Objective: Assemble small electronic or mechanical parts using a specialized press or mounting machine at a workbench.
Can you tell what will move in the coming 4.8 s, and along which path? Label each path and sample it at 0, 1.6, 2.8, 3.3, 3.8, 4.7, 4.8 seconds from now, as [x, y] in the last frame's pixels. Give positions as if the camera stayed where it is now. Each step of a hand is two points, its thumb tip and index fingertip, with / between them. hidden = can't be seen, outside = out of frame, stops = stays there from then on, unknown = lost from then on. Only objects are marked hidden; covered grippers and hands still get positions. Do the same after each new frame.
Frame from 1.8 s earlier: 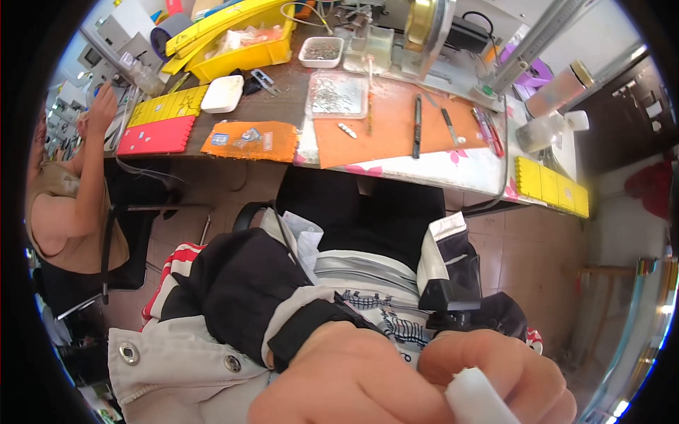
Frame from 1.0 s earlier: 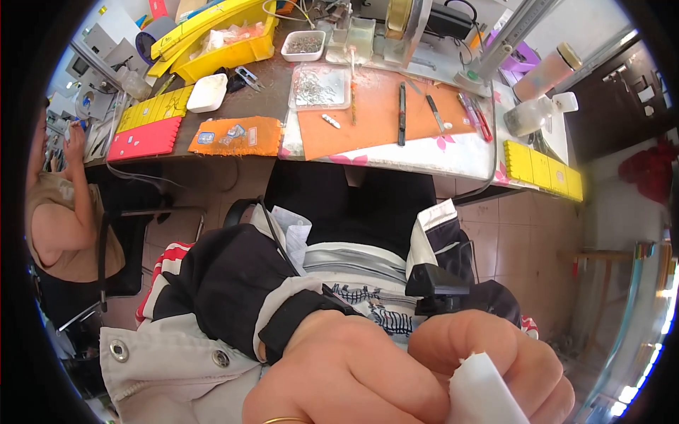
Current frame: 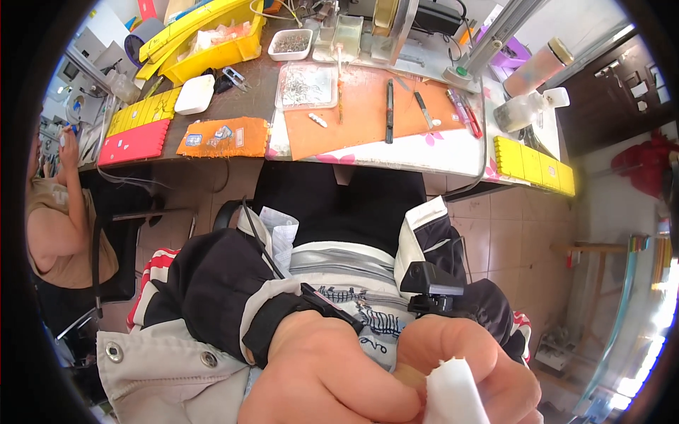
white paper tissue: [454, 394] [445, 215] hidden [544, 291] [463, 193] [585, 256] [581, 260]
left hand: outside/[449, 423] [394, 260]/[429, 223] unknown
right hand: [366, 246]/[349, 235] [425, 262]/[439, 201] outside [543, 327]/[524, 315] [467, 206]/[483, 203] [582, 261]/[584, 254] [576, 264]/[576, 261]

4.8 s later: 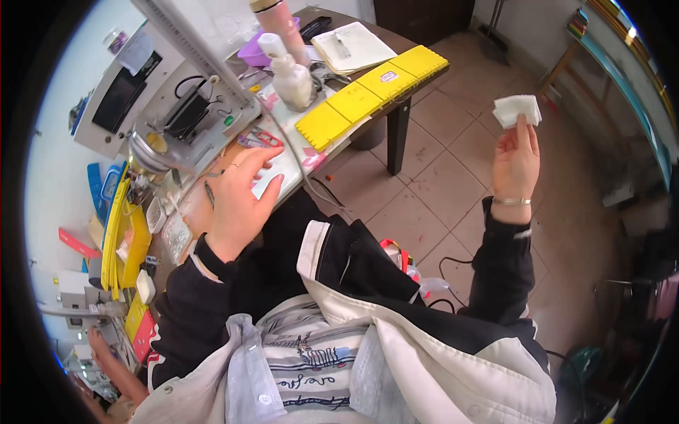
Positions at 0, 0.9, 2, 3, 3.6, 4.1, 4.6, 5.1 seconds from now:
orange work mat: [199, 207] [199, 207] [199, 207] [199, 207] [199, 207] [213, 213] [215, 214] [215, 219]
left hand: [275, 182]/[275, 153] [281, 208]/[289, 184] [296, 193]/[302, 167] [88, 298]/[96, 298] [215, 211]/[210, 198] [244, 215]/[244, 191] [246, 230]/[248, 205] [232, 237]/[238, 222]
right hand: [516, 121]/[514, 117] [451, 149]/[450, 150] [181, 61]/[185, 43] [232, 73]/[229, 72] [239, 67]/[239, 67] [241, 70]/[242, 71] [236, 75]/[236, 76] [236, 69]/[239, 70]

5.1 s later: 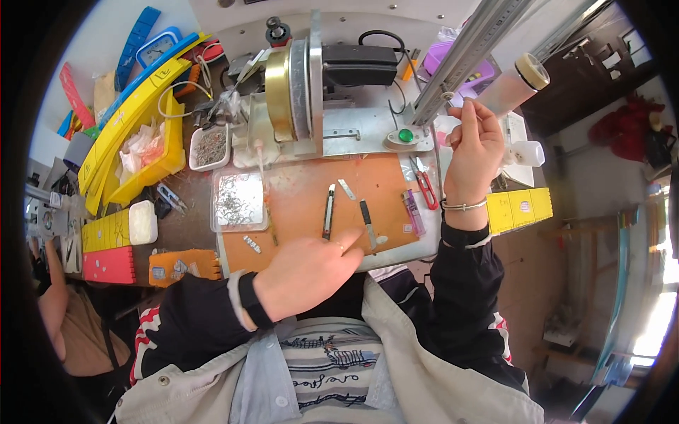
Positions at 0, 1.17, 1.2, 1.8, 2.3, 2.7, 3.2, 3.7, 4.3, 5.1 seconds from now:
left hand: [337, 267]/[351, 253] [220, 153]/[226, 128] [213, 151]/[224, 123] [188, 129]/[174, 133] [248, 95]/[245, 27] [280, 92]/[286, 24] [168, 128]/[178, 114] [209, 193]/[206, 191] [247, 201]/[245, 194] [241, 202]/[240, 193]
right hand: [469, 105]/[465, 103] [419, 107]/[413, 103] [414, 108]/[408, 103] [342, 86]/[334, 87] [313, 95]/[308, 88] [311, 96]/[307, 92] [402, 134]/[390, 123] [335, 190]/[327, 180] [312, 227]/[303, 215] [298, 228]/[296, 216]

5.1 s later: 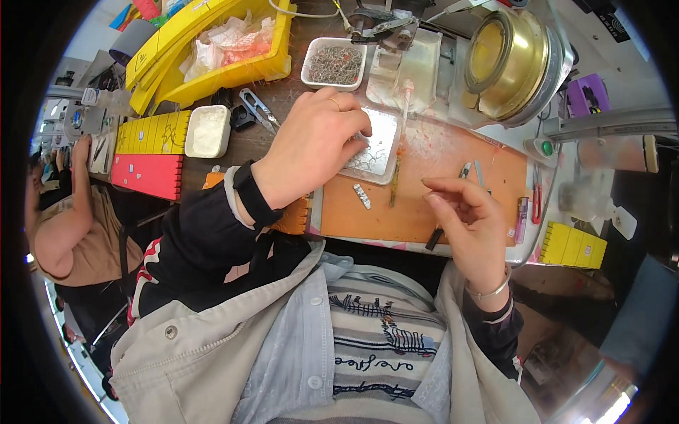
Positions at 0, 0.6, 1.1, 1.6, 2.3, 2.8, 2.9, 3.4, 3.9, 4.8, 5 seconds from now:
tiny metal hook: hidden [363, 142] [369, 115] [373, 127] [397, 151] [409, 157] hidden hidden hidden hidden hidden
left hand: [359, 142]/[364, 132] [360, 147]/[364, 140] [361, 119]/[362, 117] [362, 124]/[366, 112] [376, 145]/[361, 90] [389, 153]/[389, 90] [376, 153]/[376, 98] [330, 97]/[327, 55] [316, 81]/[314, 60] [309, 81]/[309, 64] [314, 88]/[309, 66]
right hand: [431, 200]/[429, 185] [410, 203]/[407, 185] [400, 169]/[403, 144] [389, 138]/[392, 138] [430, 172]/[437, 171] [451, 184]/[459, 183] [449, 189]/[455, 188] [515, 201]/[519, 200] [579, 294]/[584, 280] [552, 317]/[566, 310] [582, 313]/[593, 307]

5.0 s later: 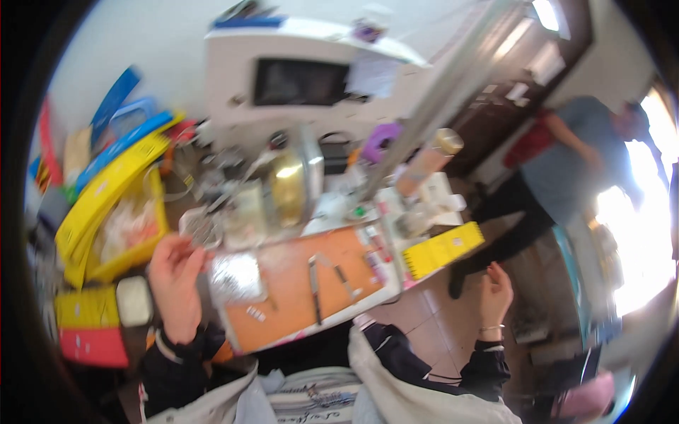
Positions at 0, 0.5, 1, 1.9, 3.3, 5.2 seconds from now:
tiny metal hook: hidden [221, 269] [255, 286] hidden [242, 222] [253, 196]
left hand: [197, 252]/[189, 237] [217, 277]/[198, 258] [246, 284]/[218, 247] [202, 184]/[200, 167] [205, 171]/[204, 156] [234, 190]/[233, 186]
right hand: [488, 275]/[493, 264] [276, 281]/[269, 256] [255, 271]/[259, 272] outside [249, 231]/[243, 227] [254, 198]/[253, 199]

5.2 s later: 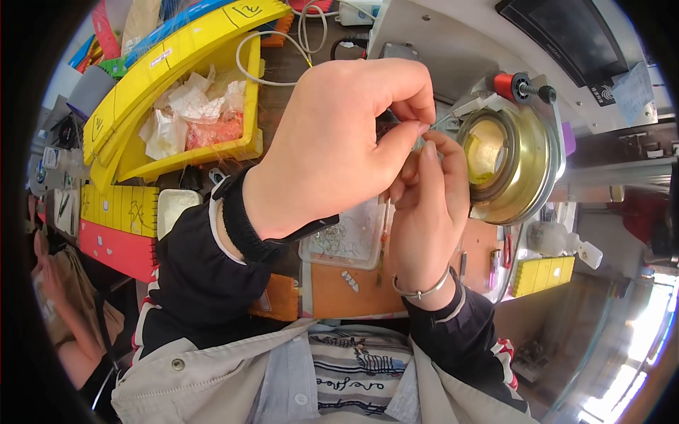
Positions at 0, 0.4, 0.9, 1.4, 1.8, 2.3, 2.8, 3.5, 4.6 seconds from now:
left hand: [409, 122]/[412, 116] [409, 127]/[410, 116] [344, 167]/[336, 102] [345, 188]/[338, 127] [358, 185]/[366, 149] [71, 239]/[93, 207] [499, 209]/[496, 145] [439, 169]/[437, 146] [336, 111]/[324, 120]
right hand: [429, 144]/[421, 141] [420, 131]/[419, 139] [422, 131]/[419, 139] [427, 138]/[428, 146] [427, 135]/[429, 141] [436, 199]/[409, 200] [390, 198]/[375, 204] [379, 196]/[369, 188] [408, 169]/[396, 173]

